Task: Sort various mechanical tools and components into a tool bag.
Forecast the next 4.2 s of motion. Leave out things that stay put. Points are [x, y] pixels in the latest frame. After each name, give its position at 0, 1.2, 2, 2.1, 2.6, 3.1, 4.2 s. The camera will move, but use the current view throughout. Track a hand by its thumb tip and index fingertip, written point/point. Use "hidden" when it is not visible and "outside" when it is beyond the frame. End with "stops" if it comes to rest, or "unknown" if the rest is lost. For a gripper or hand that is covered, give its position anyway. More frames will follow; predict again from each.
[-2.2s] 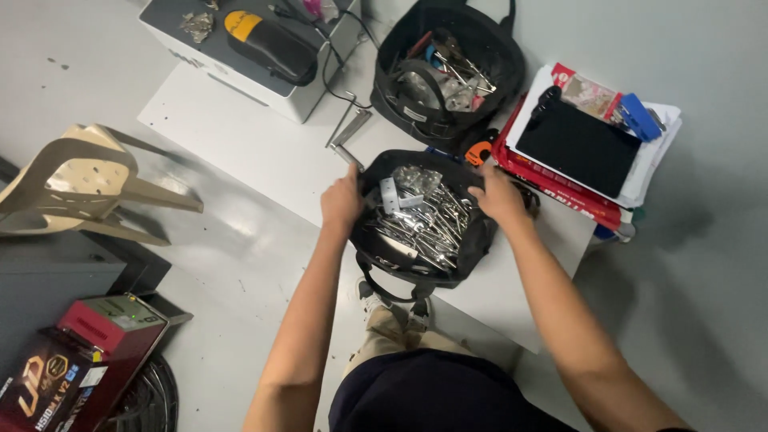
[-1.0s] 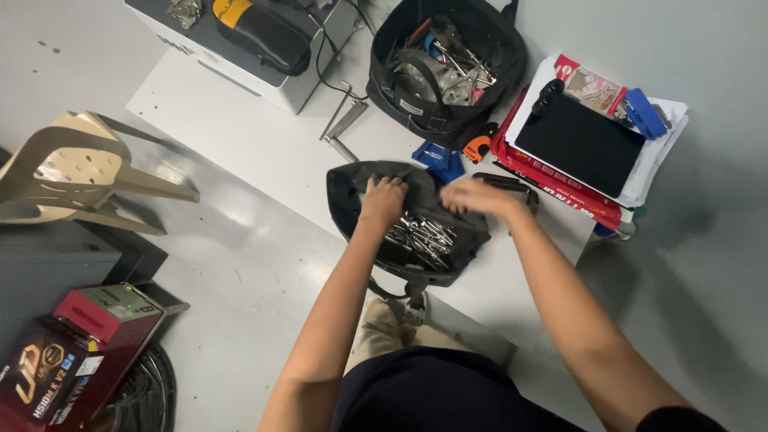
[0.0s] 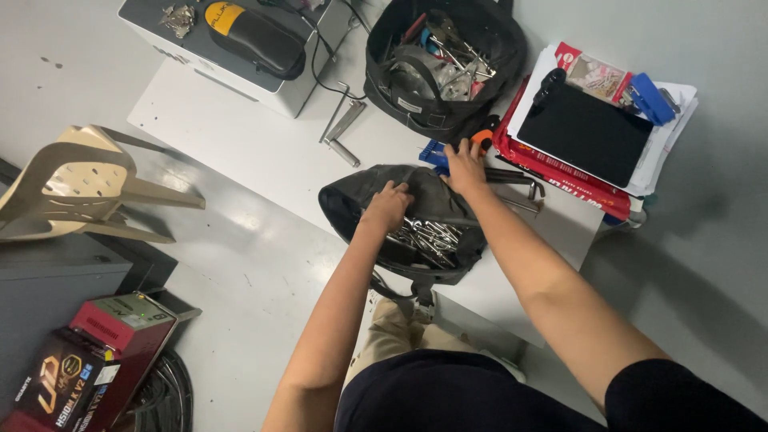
blue hex key holders: [437, 155] [445, 158] [436, 218] stops
left hand: [399, 210]/[413, 200] [392, 144]/[389, 123] [379, 218]/[379, 188] [368, 225]/[358, 201] [370, 243]/[363, 259] [392, 238]/[363, 227] [510, 263]/[518, 248]
right hand: [445, 178]/[447, 148] [450, 188]/[448, 155] [448, 198]/[446, 180] [453, 191]/[469, 160] [442, 167]/[440, 155] [500, 177]/[493, 175] [526, 255]/[517, 243]

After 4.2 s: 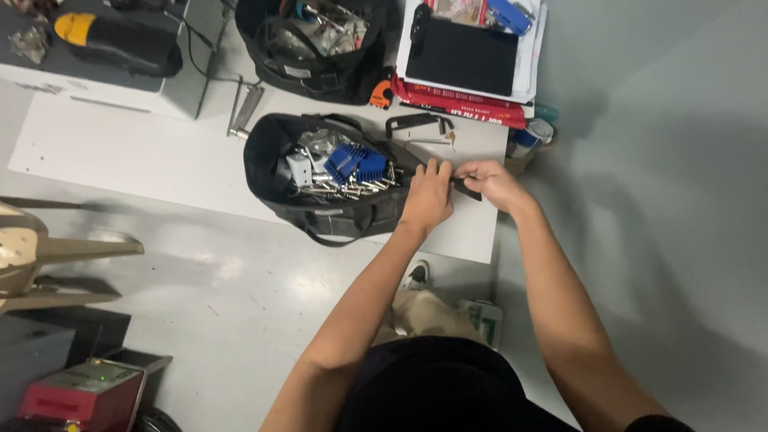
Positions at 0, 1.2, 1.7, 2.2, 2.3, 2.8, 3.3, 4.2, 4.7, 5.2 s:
black tool bag of wrenches: [336, 178] [395, 182] [356, 193] [324, 194] [320, 196] [303, 197] [267, 182] [147, 311] outside [30, 339]
left hand: [446, 190]/[447, 173] [346, 168]/[345, 159] [228, 170]/[227, 164] [332, 213]/[301, 212] [330, 219]/[305, 209] [332, 176]/[328, 155] [330, 183]/[329, 157] [272, 222]/[272, 218] [203, 287]/[203, 290] [215, 301]/[217, 290]
right hand: [464, 183]/[453, 174] [479, 186]/[476, 182] [478, 188]/[474, 186] [381, 164]/[387, 148] [366, 169]/[371, 147] [349, 177]/[352, 160] [337, 171]/[357, 189] [265, 218]/[288, 233] [192, 288]/[215, 297] [216, 291]/[232, 302]

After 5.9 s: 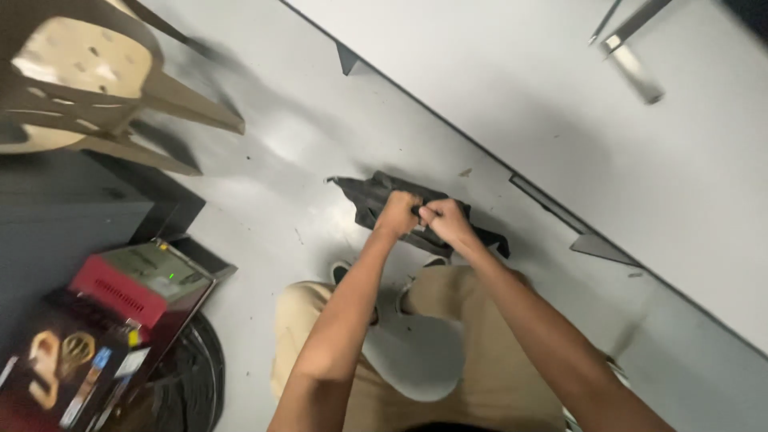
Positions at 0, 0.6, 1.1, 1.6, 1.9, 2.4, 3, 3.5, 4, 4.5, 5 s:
black tool bag of wrenches: [414, 216] [406, 193] [368, 207] [368, 207] [368, 207] [384, 203] [388, 192] [435, 151] [443, 129] [415, 117] hidden
left hand: [421, 218]/[421, 206] [396, 218]/[408, 197] [366, 215]/[370, 200] [350, 233]/[335, 204] [349, 228]/[341, 203] [379, 206]/[368, 185] [385, 189]/[375, 168] [426, 153]/[423, 128] [424, 150]/[428, 122] [374, 158]/[376, 148] [380, 38]/[384, 34]
right hand: [422, 211]/[425, 221] [416, 208]/[416, 206] [421, 214]/[424, 208] [392, 237]/[415, 211] [381, 241]/[405, 216] [394, 232]/[394, 218] [402, 212]/[390, 204] [434, 182]/[420, 172] [451, 163]/[442, 142] [402, 149]/[412, 148] [452, 53]/[457, 61]

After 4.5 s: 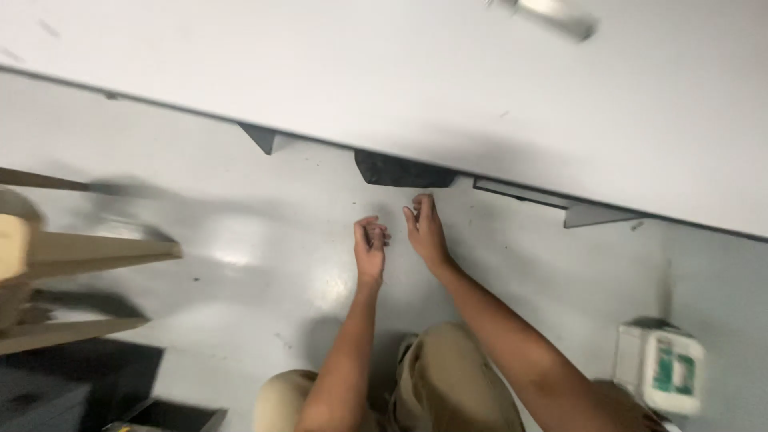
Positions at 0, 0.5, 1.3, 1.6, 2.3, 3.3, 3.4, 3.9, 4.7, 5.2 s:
metal crank handle: [546, 12] [546, 12] [546, 12] [546, 12] [546, 12] [546, 12] [546, 12] [546, 12] [546, 12] outside
left hand: [380, 230]/[377, 219] [364, 113]/[364, 105] unknown
right hand: [405, 209]/[414, 202] [467, 89]/[473, 95] unknown

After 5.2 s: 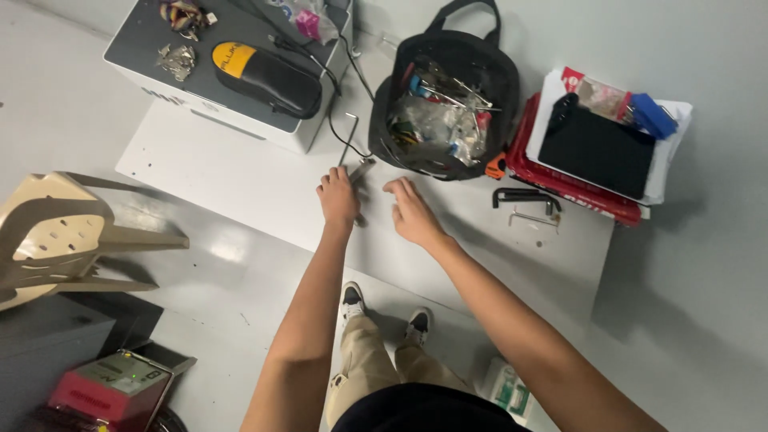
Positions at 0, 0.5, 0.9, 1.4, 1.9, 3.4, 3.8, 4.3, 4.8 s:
black tool bag of mixed tools and plastic packets: [445, 106] [445, 106] [445, 106] [445, 106] [445, 106] [440, 143] [424, 164] [410, 194] [400, 204]
metal crank handle: [355, 180] [363, 199] [341, 185] [210, 154] [189, 138] [182, 145] stops
left hand: [349, 191]/[343, 166] [360, 198]/[344, 173] [333, 202]/[333, 184] [202, 158]/[199, 149] [185, 150]/[178, 136] [410, 172]/[403, 162] [369, 192]/[364, 188] [347, 186]/[330, 188] [331, 160]/[321, 168]
right hand: [398, 208]/[387, 189] [369, 195]/[364, 166] [335, 191]/[334, 177] [231, 158]/[193, 130] [239, 160]/[216, 142] [503, 162]/[500, 143] [485, 190]/[483, 177] [465, 212]/[478, 222] [467, 242]/[476, 241]

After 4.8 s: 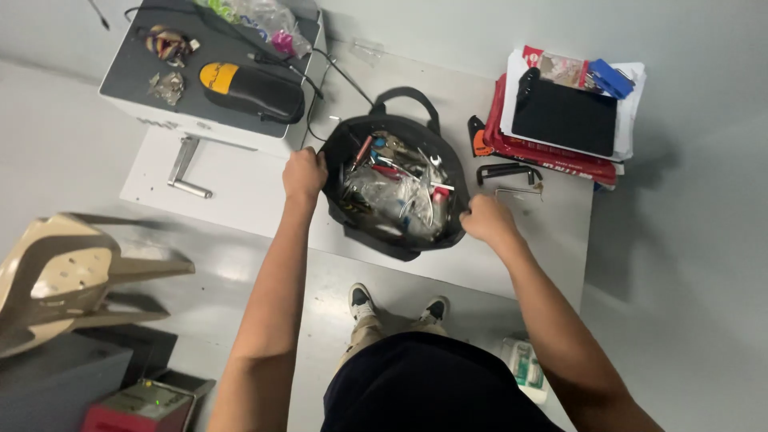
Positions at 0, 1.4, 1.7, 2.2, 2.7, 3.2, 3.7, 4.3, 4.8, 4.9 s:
silver snap ring pliers: hidden [400, 161] [401, 164] [367, 197] [369, 180] [362, 172] [356, 168] [375, 168] [369, 165] [369, 168]
larger silver snap ring pliers: hidden hidden hidden [404, 172] [418, 161] [419, 141] [433, 137] [452, 131] stops
left hand: [323, 154]/[315, 163] [384, 155]/[421, 184] [387, 159]/[415, 191] [376, 189]/[375, 195] [390, 185]/[378, 185] [395, 187]/[385, 180] [391, 179]/[379, 172] [349, 167]/[400, 158] [360, 164]/[391, 183] [361, 166]/[387, 190]
right hand: [464, 216]/[473, 215] [402, 148]/[402, 137] [403, 155]/[403, 139] [410, 188]/[409, 162] [415, 172]/[413, 159] [427, 148]/[410, 140] [409, 157]/[403, 171] [478, 120]/[429, 162] [478, 126]/[416, 152] [483, 124]/[421, 149]

